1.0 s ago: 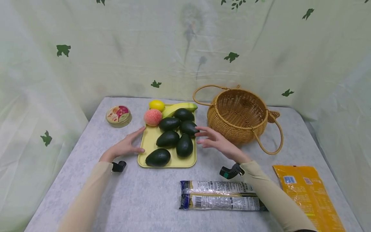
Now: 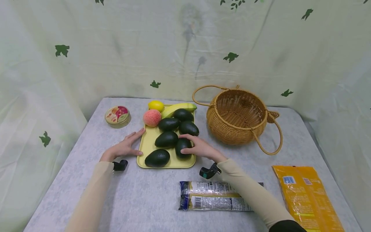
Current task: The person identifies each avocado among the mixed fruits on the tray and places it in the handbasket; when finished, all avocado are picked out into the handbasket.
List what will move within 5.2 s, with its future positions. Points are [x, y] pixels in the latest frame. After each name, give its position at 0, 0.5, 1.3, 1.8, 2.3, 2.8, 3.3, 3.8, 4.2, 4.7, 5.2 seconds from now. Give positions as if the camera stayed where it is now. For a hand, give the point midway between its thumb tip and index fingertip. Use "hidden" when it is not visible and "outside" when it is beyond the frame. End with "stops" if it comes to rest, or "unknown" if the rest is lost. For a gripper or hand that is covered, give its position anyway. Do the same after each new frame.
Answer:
dark green avocado: [183, 148] [186, 146] [221, 109] [242, 107] [231, 114] [236, 118] stops
right hand: [174, 143] [179, 141] [219, 104] [238, 102] [225, 109] [224, 109] [229, 105] [199, 122] [172, 136] [152, 153] [150, 162]

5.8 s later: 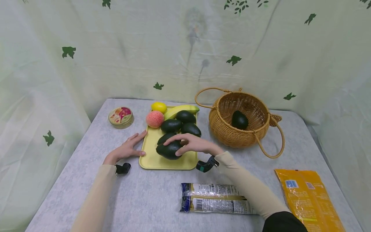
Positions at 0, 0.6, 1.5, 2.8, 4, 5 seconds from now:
dark green avocado: [169, 150] [213, 119] [249, 108] [248, 120] stops
right hand: [164, 149] [210, 116] [244, 105] [233, 107] [181, 122] [162, 147]

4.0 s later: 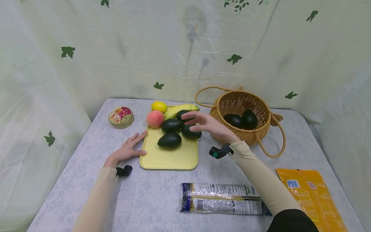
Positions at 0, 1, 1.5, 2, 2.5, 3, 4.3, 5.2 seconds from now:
dark green avocado: [170, 140] [169, 141] [168, 143] [173, 134] [202, 114] [238, 106] [237, 108] [226, 113]
right hand: [181, 122] [162, 146] [162, 146] [165, 134] [197, 110] [233, 101] [231, 101] [226, 99]

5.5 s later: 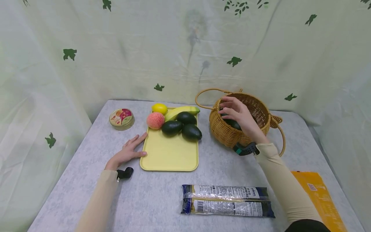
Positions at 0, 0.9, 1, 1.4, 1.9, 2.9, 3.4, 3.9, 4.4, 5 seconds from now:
dark green avocado: [192, 132] [192, 132] [192, 132] [191, 132] [190, 133] [201, 125] [234, 113] [248, 113] [245, 120] [250, 122]
right hand: [217, 103] [182, 123] [181, 125] [181, 130] [180, 134] [193, 120] [229, 104] [240, 107] [236, 117] [233, 115]

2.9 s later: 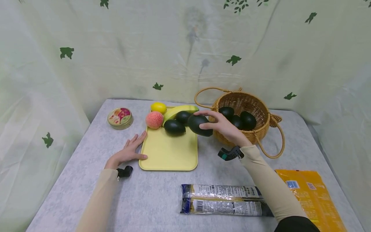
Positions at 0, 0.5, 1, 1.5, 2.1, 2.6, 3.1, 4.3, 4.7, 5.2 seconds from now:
dark green avocado: [200, 125] [234, 113] [247, 112] [244, 119] [250, 121] stops
right hand: [192, 119] [228, 103] [239, 106] [235, 117] [232, 114] [229, 108] [205, 111] [166, 124] [164, 130] [162, 134]

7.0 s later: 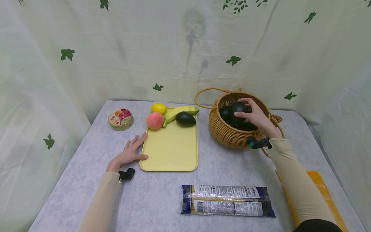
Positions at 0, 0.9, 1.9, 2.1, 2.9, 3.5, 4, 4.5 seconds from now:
dark green avocado: [239, 111] [235, 120] stops
right hand: [231, 106] [221, 110] [199, 106] [186, 110] [174, 117] [175, 120] [174, 118] [178, 109]

